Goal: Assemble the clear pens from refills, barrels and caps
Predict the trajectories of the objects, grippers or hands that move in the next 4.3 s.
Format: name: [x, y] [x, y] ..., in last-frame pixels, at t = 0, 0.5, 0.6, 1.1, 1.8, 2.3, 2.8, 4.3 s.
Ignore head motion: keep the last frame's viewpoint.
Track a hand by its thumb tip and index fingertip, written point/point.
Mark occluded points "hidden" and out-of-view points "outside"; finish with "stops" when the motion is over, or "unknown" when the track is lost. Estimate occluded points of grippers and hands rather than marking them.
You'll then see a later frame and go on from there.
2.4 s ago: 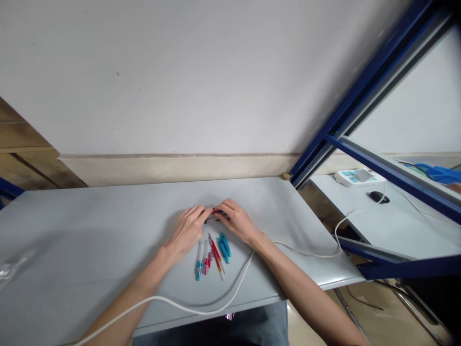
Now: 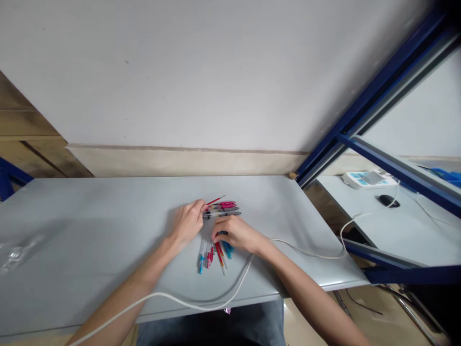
clear pen barrel with blue end: hidden hidden hidden hidden hidden [203, 205] [204, 208] [196, 252]
blue pen grip cap: [223, 233] [224, 231] [225, 228] [243, 224] [233, 239] stops
red pen refill: [215, 200] [216, 201] [216, 201] [219, 202] [217, 202] [219, 202] [229, 203] [220, 247]
left hand: [203, 206]/[206, 212] [204, 207]/[207, 212] [204, 207]/[207, 212] [208, 208]/[210, 213] [209, 208]/[210, 214] [212, 210]/[213, 213] [209, 206]/[207, 209] [207, 209]/[205, 216]
right hand: [216, 237]/[212, 243] [213, 239]/[212, 241] [212, 235]/[213, 236] [241, 229]/[239, 233] [224, 198]/[220, 196] [226, 196]/[220, 198] [237, 188]/[233, 192] [214, 222]/[222, 232]

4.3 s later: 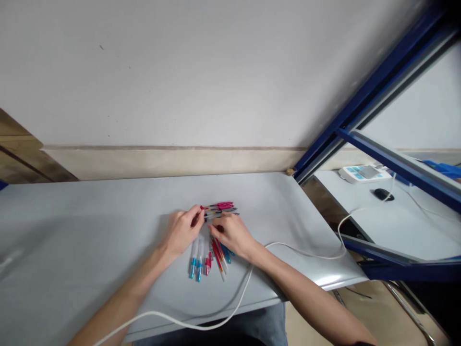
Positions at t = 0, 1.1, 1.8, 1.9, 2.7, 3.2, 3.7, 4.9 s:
clear pen barrel with black end: [212, 218] [210, 214] [203, 213] [203, 213] [202, 219] [198, 215] [203, 212] [191, 210]
gray pen grip cap: [233, 214] [226, 214] [221, 211] [221, 211] [215, 219] [219, 212] [215, 212] [223, 245]
black pen refill: hidden hidden hidden hidden hidden [210, 214] [209, 211] [202, 206]
left hand: [203, 212]/[201, 221] [206, 219]/[212, 214] [195, 214]/[197, 224] [195, 215]/[197, 225] [200, 216]/[198, 226] [202, 215]/[195, 225] [198, 220]/[209, 215] [186, 212]/[192, 218]
right hand: [211, 226]/[220, 236] [217, 214]/[217, 215] [219, 210]/[217, 213] [218, 213]/[214, 211] [212, 218]/[211, 218] [224, 211]/[217, 218] [211, 217]/[207, 217] [215, 255]/[211, 263]

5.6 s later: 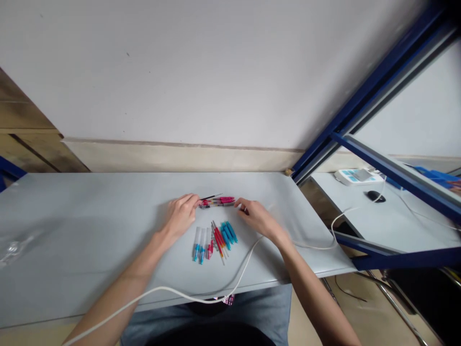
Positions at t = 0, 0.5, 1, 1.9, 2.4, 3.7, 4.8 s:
clear pen barrel with black end: [197, 201] [199, 202] [198, 204] [196, 207] [189, 243] stops
gray pen grip cap: [243, 210] [237, 232] stops
black pen refill: [210, 197] [212, 195] [234, 195] [219, 232] stops
clear pen barrel with black end: [208, 206] [208, 206] [208, 206] [208, 206] [208, 206] [215, 199] [211, 202]
left hand: [194, 202]/[198, 208] [203, 202]/[204, 209] [201, 201]/[208, 193] [199, 204]/[199, 204] [195, 218]/[195, 221] [210, 204]/[214, 200] [201, 202]/[202, 212]
right hand: [238, 211]/[233, 209] [224, 205]/[219, 198] [238, 179]/[236, 186] [212, 215]/[217, 220] [219, 206]/[222, 210] [226, 191]/[224, 199] [224, 202]/[216, 202]

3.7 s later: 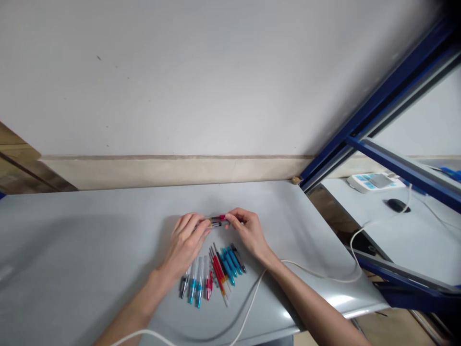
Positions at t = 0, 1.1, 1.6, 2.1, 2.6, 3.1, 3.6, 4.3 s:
clear pen barrel with black end: [214, 224] [209, 229] [206, 229] [206, 231] [205, 231] [203, 229] [204, 226] [191, 221]
gray pen grip cap: [227, 222] [223, 228] [221, 229] [221, 230] [222, 231] [225, 228] [219, 226] [241, 219]
black pen refill: hidden hidden hidden hidden [213, 230] [213, 228] [211, 225] [206, 215]
left hand: [207, 229]/[212, 224] [198, 227]/[198, 239] [198, 229]/[200, 240] [199, 231]/[201, 241] [201, 231]/[203, 241] [202, 229]/[203, 239] [198, 229]/[212, 220] [190, 223]/[196, 227]
right hand: [226, 214]/[224, 221] [224, 228]/[215, 228] [220, 229]/[215, 231] [217, 233]/[212, 228] [217, 232]/[213, 231] [228, 225]/[219, 232] [224, 230]/[209, 224] [233, 215]/[228, 219]

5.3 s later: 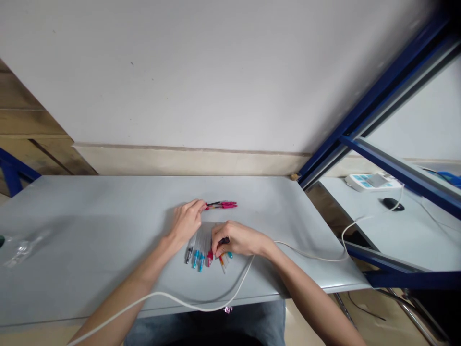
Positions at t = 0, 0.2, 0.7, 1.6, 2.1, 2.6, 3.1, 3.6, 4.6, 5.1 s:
clear pen barrel with black end: [202, 206] [202, 207] [203, 207] [205, 209] [196, 209] [186, 245] [186, 251] [184, 256] [185, 248] [185, 248]
gray pen grip cap: [224, 240] [222, 245] [243, 213] [243, 236] stops
black pen refill: [214, 204] [214, 204] [214, 203] [218, 206] [230, 216] [221, 238] [223, 241] [222, 243] hidden hidden
left hand: [197, 209]/[206, 211] [197, 210]/[207, 211] [201, 208]/[206, 212] [212, 211]/[213, 214] [203, 206]/[199, 210] [194, 222]/[190, 226] [196, 225]/[193, 229] [195, 227]/[194, 228] [196, 202]/[198, 202] [200, 205]/[202, 206]
right hand: [215, 256]/[212, 258] [214, 259]/[212, 262] [235, 212]/[235, 218] [227, 202]/[219, 206] [229, 200]/[230, 211] [213, 223]/[221, 232] [227, 209]/[225, 211] [217, 230]/[219, 234] [223, 241]/[224, 244] [222, 242]/[223, 244]

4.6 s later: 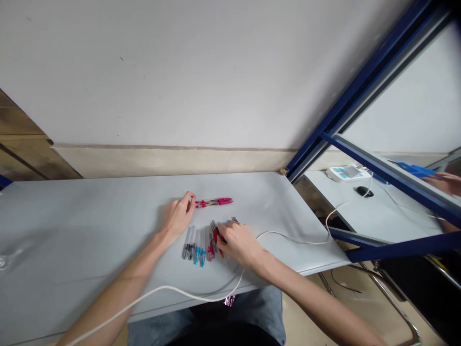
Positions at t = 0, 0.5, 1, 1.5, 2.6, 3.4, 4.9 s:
left hand: [194, 200]/[195, 200] [197, 202]/[199, 203] [200, 205]/[202, 206] [201, 205]/[203, 207] [203, 203]/[206, 202] [195, 209]/[203, 209] [207, 207]/[202, 211]
right hand: [222, 236]/[223, 238] [221, 237]/[222, 238] [221, 232]/[221, 233] [226, 203]/[223, 203] [217, 199]/[217, 208] [214, 203]/[210, 204] [228, 206]/[211, 204]

